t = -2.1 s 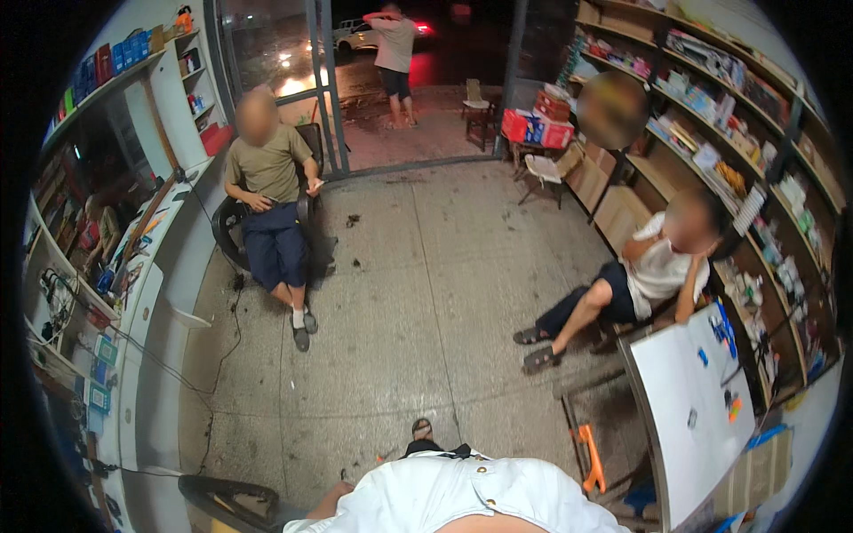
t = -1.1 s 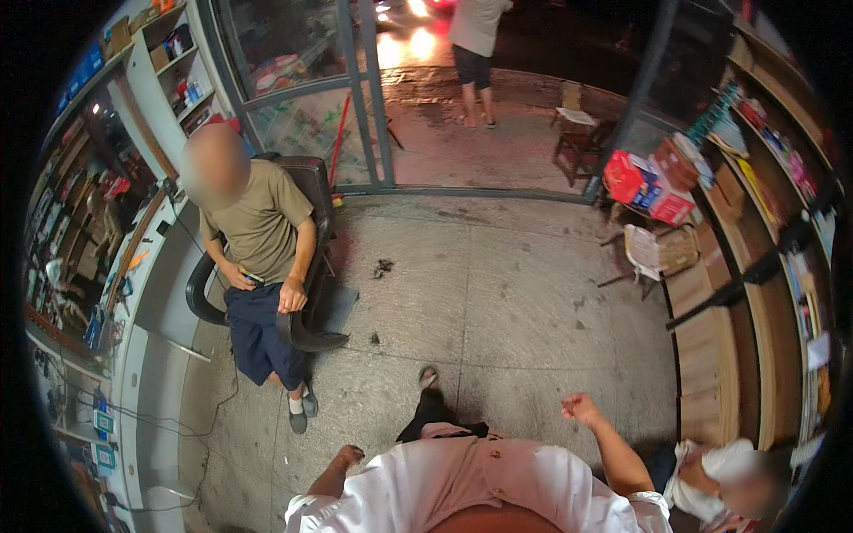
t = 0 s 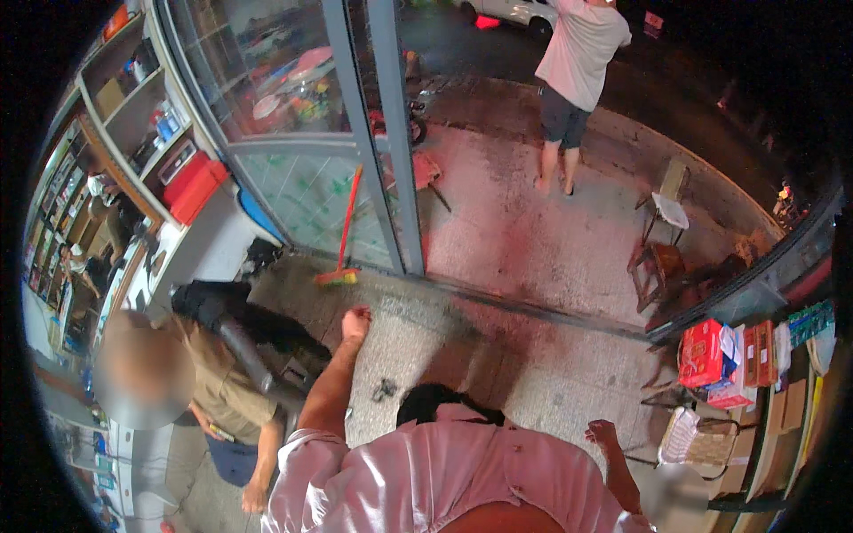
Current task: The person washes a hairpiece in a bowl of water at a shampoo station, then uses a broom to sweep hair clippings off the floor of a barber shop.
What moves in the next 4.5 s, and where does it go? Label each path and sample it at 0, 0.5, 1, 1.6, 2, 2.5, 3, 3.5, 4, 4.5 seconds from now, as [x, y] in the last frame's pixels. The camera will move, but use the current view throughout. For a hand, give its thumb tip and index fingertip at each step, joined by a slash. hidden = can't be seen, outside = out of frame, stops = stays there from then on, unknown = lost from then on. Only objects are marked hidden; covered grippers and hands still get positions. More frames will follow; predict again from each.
red-handled broom: [348, 224] [368, 209] [362, 228] [422, 277] [548, 427] [523, 496] outside outside outside outside
left hand: [372, 313]/[373, 310] [380, 211]/[374, 198] [362, 203]/[352, 200] [458, 275]/[454, 274] [497, 465]/[501, 466] [517, 461]/[520, 465] [562, 413]/[561, 415] [545, 513]/[545, 513] outside outside
right hand: [591, 431]/[590, 429] [545, 441]/[547, 442] [508, 444]/[509, 444] [497, 410]/[496, 415] [495, 434]/[511, 425] [483, 489]/[484, 486] outside outside outside outside

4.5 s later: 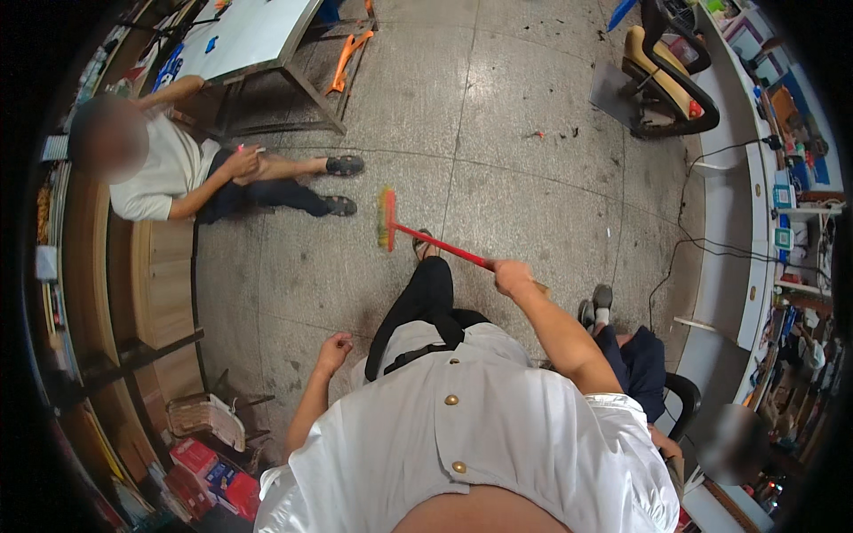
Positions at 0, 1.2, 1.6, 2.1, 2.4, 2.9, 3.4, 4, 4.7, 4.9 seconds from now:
red-handled broom: [441, 245] [538, 59] [539, 29] [475, 10] [558, 17] outside outside [547, 12] outside outside
left hand: [349, 346]/[349, 339] [363, 119]/[362, 119] [393, 84]/[391, 86] [366, 55]/[368, 57] [365, 35]/[367, 38] [394, 5]/[395, 9] outside outside outside outside
right hand: [505, 274]/[494, 263] [587, 79]/[579, 79] [588, 52]/[581, 51] [518, 19]/[511, 21] [591, 26]/[590, 29] outside outside [530, 14]/[528, 19] outside outside

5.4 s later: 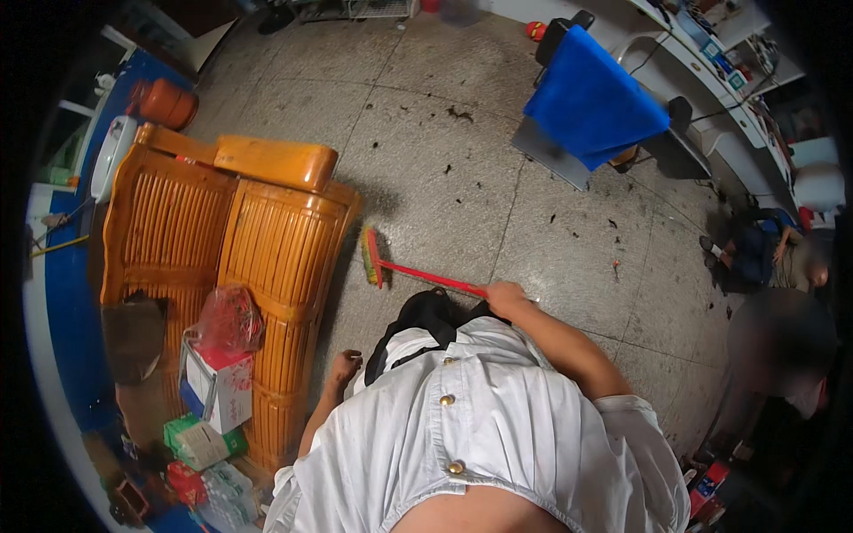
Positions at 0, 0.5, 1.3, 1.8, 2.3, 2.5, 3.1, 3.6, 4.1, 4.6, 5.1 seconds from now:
red-handled broom: [429, 277] [528, 232] [393, 146] [505, 145] [363, 95] [330, 98] [412, 39] [363, 32] [449, 6] [380, 6] outside
left hand: [361, 360]/[360, 353] [361, 351]/[361, 345] [331, 292]/[332, 287] [333, 237]/[332, 236] [313, 182]/[315, 183] [303, 162]/[304, 162] [301, 167]/[304, 170] [308, 133]/[309, 134] [330, 67]/[330, 72] [302, 64]/[304, 65] [306, 30]/[307, 33]
right hand: [495, 299]/[480, 286] [577, 267]/[569, 258] [442, 167]/[440, 165] [563, 172]/[559, 168] [424, 98]/[414, 95] [376, 87]/[372, 91] [466, 36]/[462, 36] [397, 32]/[397, 36] [494, 8]/[492, 9] [410, 8]/[409, 10] outside

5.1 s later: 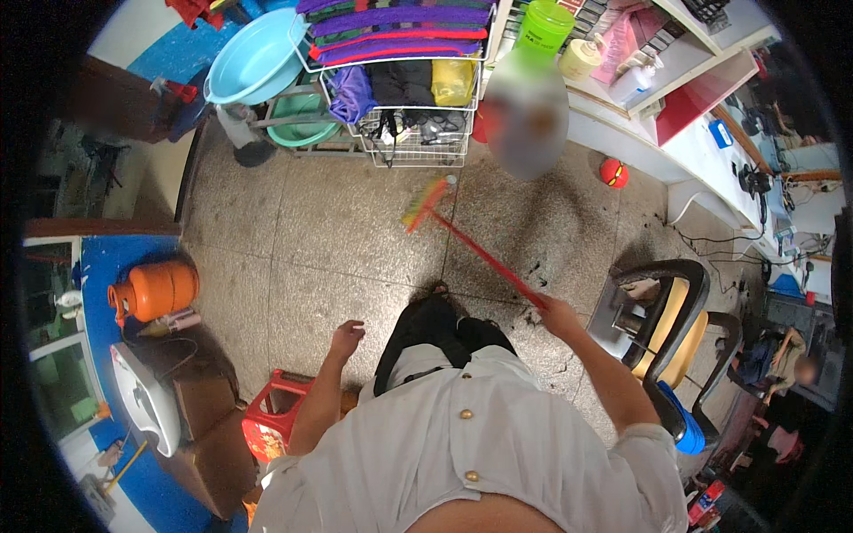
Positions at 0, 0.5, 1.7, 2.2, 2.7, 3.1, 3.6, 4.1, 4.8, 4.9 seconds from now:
red-handled broom: [484, 255] [515, 250] [639, 280] [670, 225] [674, 218] [678, 206] [710, 225] [713, 248] [718, 244] [716, 241]
left hand: [362, 332]/[362, 324] [346, 336]/[346, 330] [515, 232]/[514, 226] [485, 219]/[484, 215] [496, 177]/[498, 177] [526, 180]/[526, 183] [567, 200]/[565, 197] [592, 202]/[587, 200] [612, 209]/[608, 205] [612, 211]/[607, 208]
right hand: [538, 312]/[536, 295] [548, 300]/[548, 295] [638, 337]/[638, 326] [659, 268]/[663, 255] [661, 259]/[664, 251] [676, 235]/[673, 236] [709, 246]/[706, 241] [715, 281]/[711, 276] [718, 281]/[714, 277] [714, 276]/[710, 270]

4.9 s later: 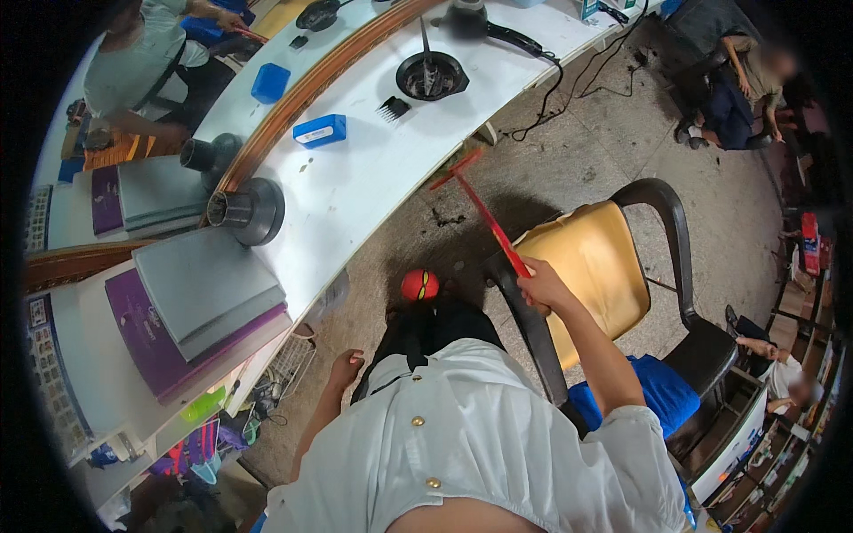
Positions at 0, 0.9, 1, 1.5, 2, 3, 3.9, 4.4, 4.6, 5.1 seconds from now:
red-handled broom: [488, 220] [454, 276] [456, 286] [465, 347] [450, 326] [513, 386] [500, 464] [440, 442] [493, 449] [529, 450]
left hand: [361, 361]/[361, 354] [352, 384]/[351, 376] [346, 393]/[345, 385] [349, 438]/[351, 438] [356, 428]/[354, 420] [402, 464]/[400, 461] [380, 500]/[379, 496] [393, 498]/[391, 491] [405, 504]/[404, 499] [437, 494]/[436, 488]
right hand: [519, 278]/[516, 264] [490, 315]/[497, 312] [494, 330]/[498, 323] [509, 398]/[500, 374] [500, 373]/[491, 355] [542, 424]/[542, 412] [520, 504]/[523, 486] [478, 462]/[470, 451] [532, 478]/[528, 467] [565, 481]/[565, 472]

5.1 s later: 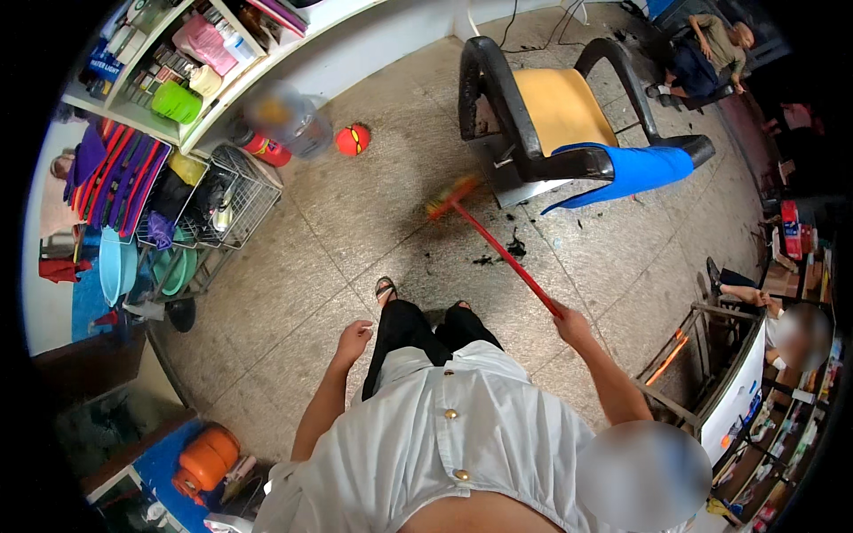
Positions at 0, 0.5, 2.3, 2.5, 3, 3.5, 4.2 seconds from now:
red-handled broom: [503, 253] [535, 291] [491, 307] [531, 307] [515, 255] [629, 237] [579, 283]
left hand: [370, 333]/[370, 325] [371, 367]/[367, 362] [339, 378]/[339, 371] [348, 368]/[348, 361] [375, 348]/[375, 344] [478, 318]/[475, 310] [441, 348]/[439, 344]
right hand: [556, 318]/[553, 301] [580, 349]/[578, 337] [549, 349]/[540, 338] [575, 355]/[571, 344] [565, 301]/[559, 291] [656, 281]/[653, 271] [629, 306]/[620, 301]

